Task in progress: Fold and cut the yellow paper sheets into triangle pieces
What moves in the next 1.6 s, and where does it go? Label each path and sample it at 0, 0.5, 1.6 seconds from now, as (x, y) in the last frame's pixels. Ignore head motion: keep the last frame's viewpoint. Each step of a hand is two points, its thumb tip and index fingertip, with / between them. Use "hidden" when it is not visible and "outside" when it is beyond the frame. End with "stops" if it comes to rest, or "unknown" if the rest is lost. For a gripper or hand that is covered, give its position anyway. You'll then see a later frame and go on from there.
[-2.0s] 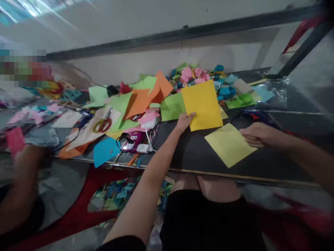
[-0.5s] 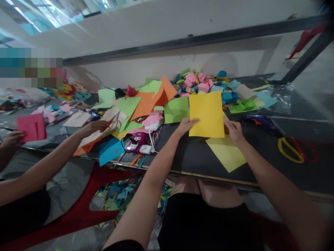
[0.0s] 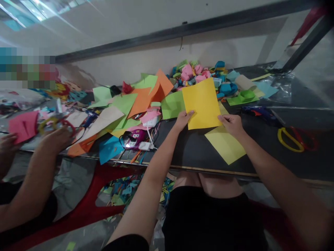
left hand: (195, 111)/(194, 114) (194, 109)/(193, 113) (201, 117)/(197, 121)
right hand: (217, 116)/(227, 126) (215, 119)/(219, 128) unknown

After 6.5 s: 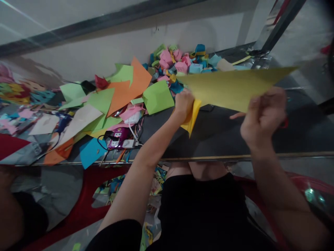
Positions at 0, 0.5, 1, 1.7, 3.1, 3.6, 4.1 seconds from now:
bright golden-yellow paper sheet: (192, 115) (195, 105) (197, 122) (197, 109) (198, 101) (197, 101) (199, 98)
pale yellow paper sheet: (235, 88) (183, 121) (199, 120) (190, 108) (188, 102) (187, 101) (188, 98)
left hand: (187, 92)/(192, 92) (188, 101)/(186, 101) (186, 98)/(186, 95) (177, 92)/(179, 91) unknown
right hand: (247, 95)/(243, 92) (202, 118)/(200, 118) (210, 109)/(210, 111) (202, 95)/(212, 77) (201, 100)/(207, 94) stops

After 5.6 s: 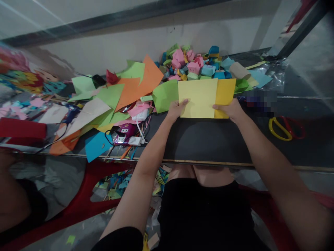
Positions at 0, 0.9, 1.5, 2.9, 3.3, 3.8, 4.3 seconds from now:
bright golden-yellow paper sheet: (207, 99) (207, 100) (208, 100) (205, 136) (205, 135) (206, 135) (207, 136)
pale yellow paper sheet: (198, 98) (198, 99) (198, 100) (201, 123) (202, 122) stops
left hand: (189, 97)/(188, 104) (191, 100)/(189, 102) (194, 107)/(191, 103) (191, 114)/(190, 107) (191, 121)/(190, 114) (196, 121)/(194, 113) (196, 121)/(194, 113)
right hand: (211, 107)/(216, 99) (211, 108)/(215, 98) (219, 95)/(217, 95) (207, 123)/(203, 115) (207, 123)/(202, 113) (208, 123)/(202, 114) (210, 121)/(208, 106)

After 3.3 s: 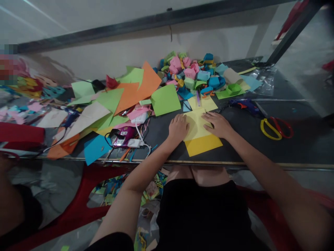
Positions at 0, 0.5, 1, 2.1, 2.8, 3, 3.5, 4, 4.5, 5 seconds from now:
bright golden-yellow paper sheet: (201, 137) (203, 137) (204, 138) (203, 127) (200, 127) (200, 127) (201, 128) (200, 122) (200, 116) (198, 112)
pale yellow paper sheet: (198, 125) (199, 126) (200, 126) (200, 116) (198, 116) (198, 116) (199, 116) (198, 112) (200, 106) (196, 102)
left hand: (188, 123)/(187, 117) (192, 124)/(191, 116) (193, 123)/(191, 116) (189, 105)/(190, 104) (188, 105)/(187, 110) (188, 105)/(187, 110) (189, 107)/(189, 109) (191, 110)/(189, 110) (193, 112)/(193, 112) (192, 109)/(189, 111)
right hand: (204, 125)/(199, 116) (204, 125)/(199, 117) (206, 123)/(204, 110) (211, 103)/(210, 108) (210, 104)/(209, 109) (210, 105)/(209, 110) (210, 104)/(210, 109) (205, 110)/(209, 115) (205, 111)/(207, 114) (209, 109)/(210, 112)

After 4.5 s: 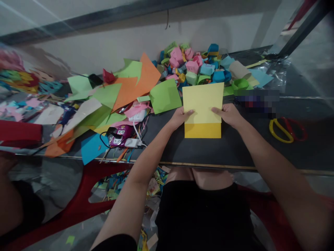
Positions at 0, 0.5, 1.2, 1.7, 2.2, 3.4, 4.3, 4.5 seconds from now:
bright golden-yellow paper sheet: (203, 114) (200, 110) (202, 110) (201, 109) (201, 109) (204, 116) (189, 124) (195, 137)
pale yellow paper sheet: (203, 104) (199, 99) (200, 99) (200, 98) (199, 98) (203, 105) (199, 120) (206, 135)
left hand: (195, 111)/(195, 110) (194, 106)/(191, 109) (193, 106)/(192, 109) (194, 106)/(191, 109) (193, 106)/(190, 109) (201, 132)/(206, 116) (180, 136)/(195, 135) (182, 146)/(194, 149)
right hand: (209, 109)/(211, 113) (213, 107)/(213, 111) (211, 108)/(213, 111) (212, 106)/(214, 110) (213, 105)/(213, 110) (210, 109)/(212, 115) (218, 106)/(213, 106) (215, 118)/(208, 116)

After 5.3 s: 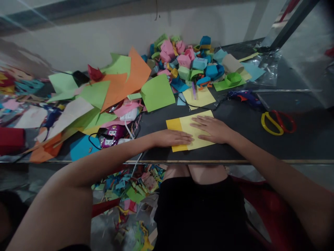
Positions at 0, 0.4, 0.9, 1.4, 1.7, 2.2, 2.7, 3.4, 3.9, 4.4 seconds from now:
left hand: (181, 142)/(192, 146) (175, 142)/(190, 145) (173, 137)/(186, 140) (177, 129)/(165, 111) (180, 129)/(171, 113) (185, 136)/(187, 126) (188, 140)/(188, 123) (189, 146)/(185, 118) (187, 142)/(186, 120) (187, 145)/(185, 123)
right hand: (197, 137)/(189, 125) (190, 146)/(180, 127) (189, 143)/(180, 124) (190, 143)/(178, 130) (189, 143)/(179, 128) (190, 144)/(195, 140) (197, 131)/(197, 135) (191, 135)/(189, 130) (191, 143)/(183, 120) (193, 150)/(184, 135)

